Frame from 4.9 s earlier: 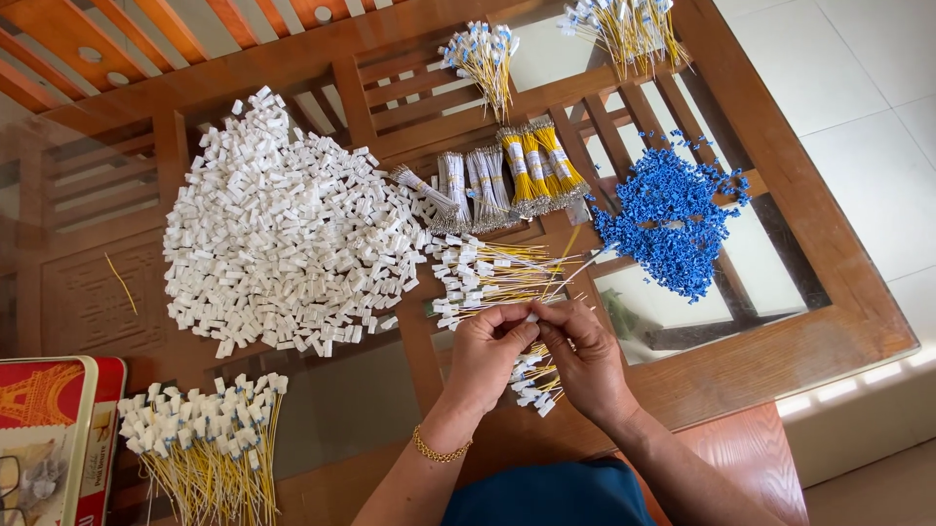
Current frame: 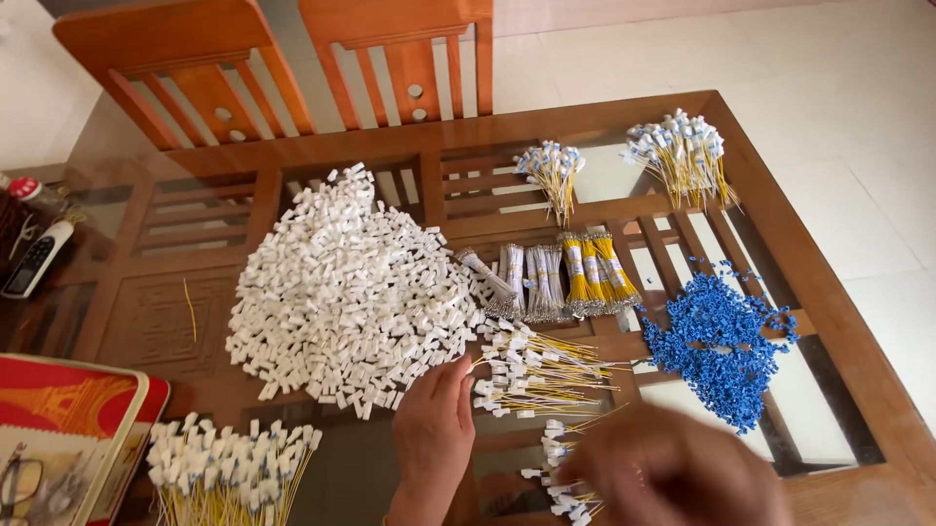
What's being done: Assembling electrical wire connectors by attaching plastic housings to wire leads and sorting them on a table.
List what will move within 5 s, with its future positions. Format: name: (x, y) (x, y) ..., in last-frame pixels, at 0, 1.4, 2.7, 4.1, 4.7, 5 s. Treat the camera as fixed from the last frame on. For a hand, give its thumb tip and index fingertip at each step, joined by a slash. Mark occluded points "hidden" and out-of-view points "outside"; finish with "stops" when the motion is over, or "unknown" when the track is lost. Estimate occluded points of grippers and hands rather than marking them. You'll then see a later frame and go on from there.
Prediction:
wire lead with white connector: (494, 355) (589, 389) hidden hidden hidden hidden
wire lead with white connector: hidden hidden hidden (591, 406) (594, 417) (595, 428)
left hand: (469, 380)/(467, 360) (550, 423)/(549, 404) (510, 437)/(509, 418) (563, 481)/(563, 455) (569, 464)/(571, 445) (555, 447)/(562, 433)
right hand: (583, 432)/(587, 443) (563, 427)/(557, 407) (667, 372)/(675, 371) (574, 465)/(568, 446) (574, 471)/(570, 446) (614, 490)/(616, 417)

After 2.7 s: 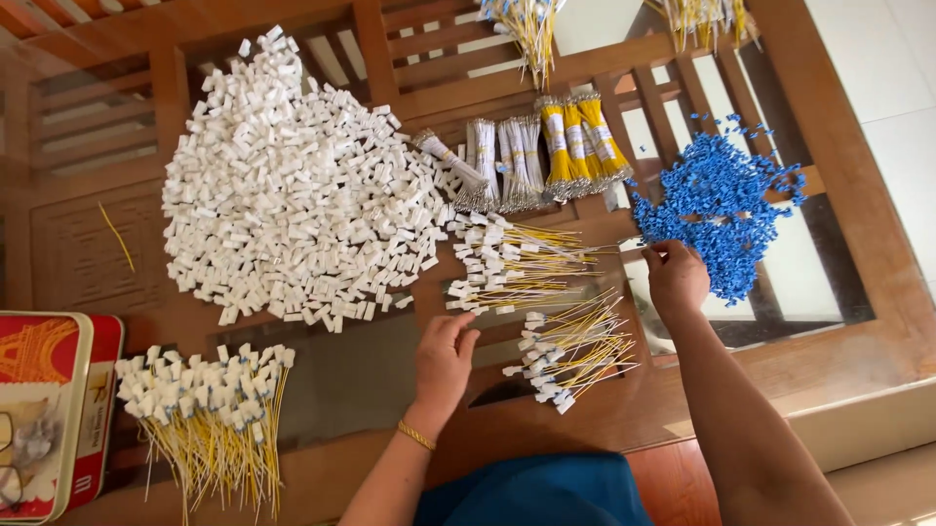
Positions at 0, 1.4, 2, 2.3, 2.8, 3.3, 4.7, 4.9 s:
bunch of yellow wires with white connectors: (570, 355) (570, 355) (570, 355) (570, 355) (567, 356) (436, 385) (404, 398) (404, 398)
wire lead with white connector: hidden (556, 297) (561, 307) (565, 318) hidden hidden hidden hidden
wire lead with white connector: hidden hidden hidden hidden hidden hidden (507, 292) (491, 282)
left hand: (480, 335)/(478, 317) (527, 374)/(528, 349) (536, 356)/(538, 337) (525, 340)/(532, 326) (578, 392)/(558, 324) (435, 398)/(434, 369) (489, 338)/(493, 317) (490, 339)/(494, 323)
right hand: (646, 253)/(655, 251) (540, 357)/(534, 339) (541, 362)/(535, 339) (587, 373)/(589, 304) (580, 381)/(589, 335) (566, 329)/(557, 306) (637, 245)/(642, 249) (637, 250)/(645, 256)

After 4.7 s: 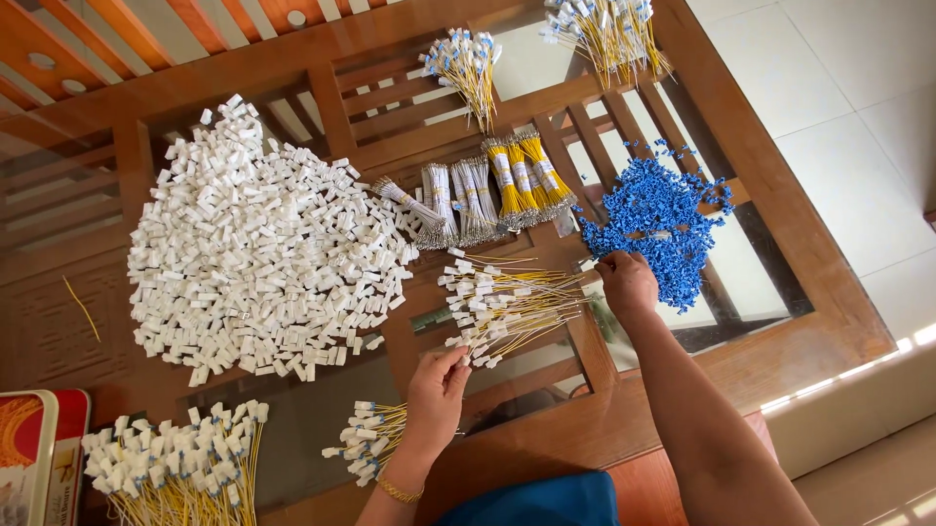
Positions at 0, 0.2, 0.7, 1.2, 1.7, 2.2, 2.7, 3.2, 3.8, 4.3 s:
wire lead with white connector: (480, 324) (463, 317) (483, 328) (501, 335) (508, 348) (519, 330) (525, 340) (528, 358) (532, 395) (523, 419)
small heap of blue plastic inserts: hidden hidden (651, 278) (628, 310) (642, 320) stops
left hand: (467, 371)/(469, 350) (467, 372)/(470, 356) (482, 383)/(481, 371) (490, 390)/(488, 373) (499, 398)/(495, 379) (503, 382)/(497, 363) (513, 396)/(504, 378) (522, 395)/(515, 379) (514, 419)/(512, 405) (498, 420)/(488, 401)
right hand: (601, 266)/(606, 269) (601, 270)/(610, 275) (666, 287)/(652, 257) (639, 329)/(636, 319) (593, 316)/(598, 316) (525, 363)/(516, 358) (518, 380)/(513, 369) (521, 390)/(509, 373) (551, 387)/(540, 371) (585, 316)/(597, 316)

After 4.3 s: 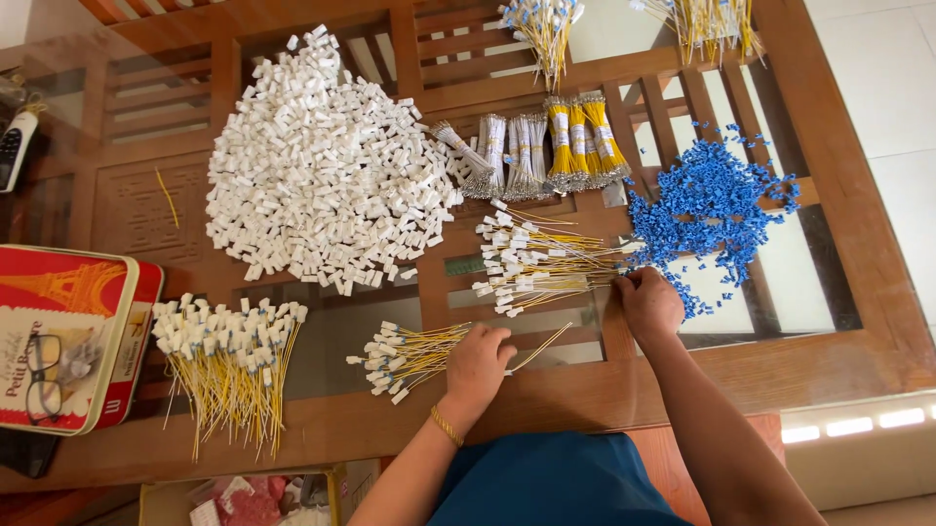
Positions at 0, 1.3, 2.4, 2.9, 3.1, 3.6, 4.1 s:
wire lead with white connector: hidden hidden hidden (537, 240) (550, 215) (602, 226) (600, 233)
left hand: (513, 354)/(507, 336) (527, 273)/(525, 279) (522, 269)/(525, 271) (539, 260)/(537, 251) (549, 261)/(543, 247) (571, 296)/(559, 274) (572, 302)/(561, 280)
right hand: (619, 281)/(631, 284) (617, 271)/(607, 266) (622, 257)/(607, 248) (613, 264)/(605, 258) (609, 260)/(603, 255) (575, 281)/(575, 267) (572, 294)/(572, 281)

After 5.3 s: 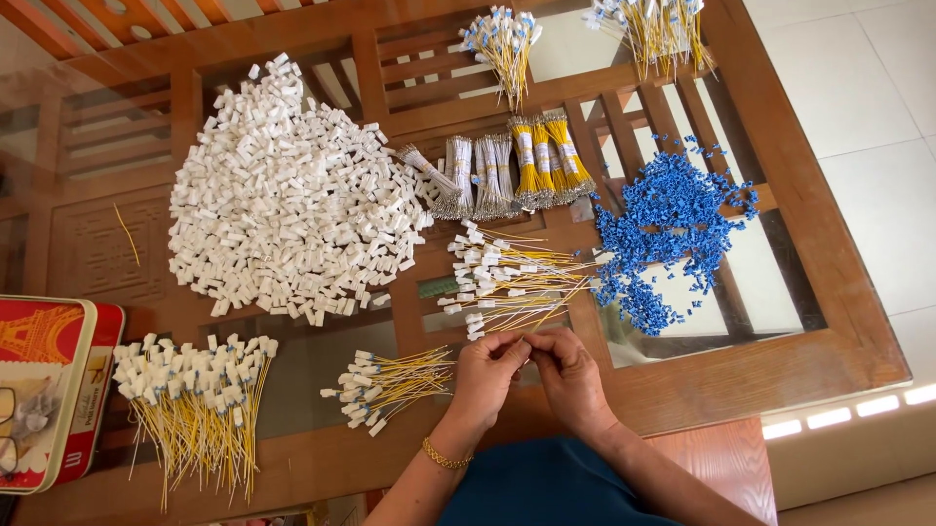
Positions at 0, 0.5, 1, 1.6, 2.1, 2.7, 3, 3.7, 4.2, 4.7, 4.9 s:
wire lead with white connector: (556, 311) (531, 373) stops
wire lead with white connector: hidden hidden (493, 300) (479, 254) (531, 258) (533, 294) (529, 303) (529, 358) stops
left hand: (528, 348)/(528, 339) (498, 383)/(497, 368) (453, 314)/(452, 300) (471, 310)/(465, 297) (501, 320)/(498, 306) (505, 337)/(505, 322) (500, 332)/(503, 319) (500, 374)/(495, 356) (493, 341)/(488, 328) stops
right hand: (533, 354)/(528, 343) (580, 248)/(591, 252) (598, 245)/(602, 249) (580, 250)/(597, 261) (526, 309)/(520, 292) (512, 330)/(503, 320) (510, 335)/(498, 314) (593, 334)/(586, 325) (594, 299)/(601, 295) stops

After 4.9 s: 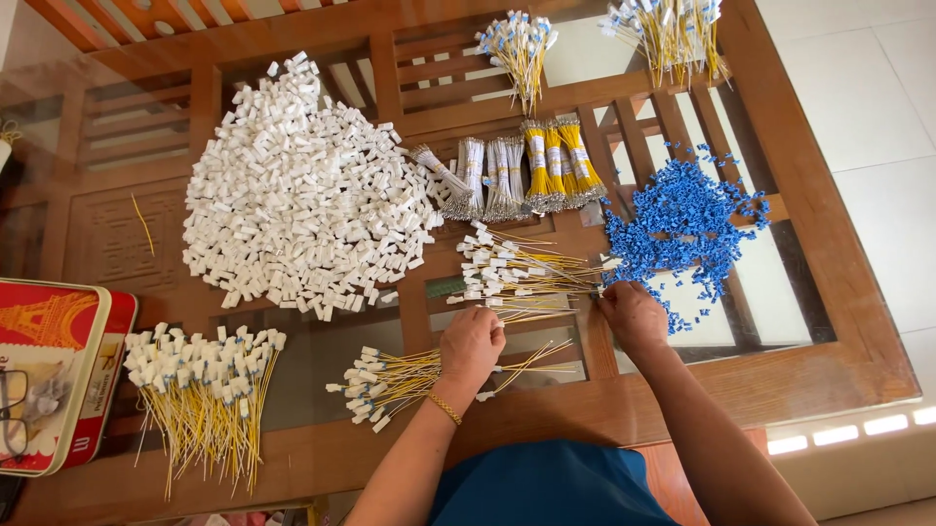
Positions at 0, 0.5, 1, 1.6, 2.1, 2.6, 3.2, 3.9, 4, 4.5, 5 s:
wire lead with white connector: (532, 316) (512, 285) (537, 270) (563, 271) (558, 280) (559, 315) (540, 339) hidden hidden hidden hidden
wire lead with white connector: hidden hidden hidden hidden hidden hidden (528, 310) (549, 287) (552, 283) (563, 294) (564, 313)
left hand: (499, 333)/(491, 330) (501, 341)/(499, 326) (513, 327)/(512, 314) (522, 334)/(524, 318) (527, 335)/(532, 322) (521, 343)/(525, 338) (498, 340)/(495, 327) (530, 335)/(529, 327) (531, 337)/(531, 325) (541, 337)/(544, 325) (542, 340)/(546, 334)
right hand: (604, 303)/(610, 299) (591, 298)/(601, 301) (540, 322)/(537, 312) (536, 326)/(539, 310) (532, 328)/(528, 316) (548, 352)/(538, 322) (611, 313)/(618, 314) (541, 332)/(550, 319) (534, 334)/(543, 322) (541, 332)/(541, 316) (546, 352)/(545, 326)

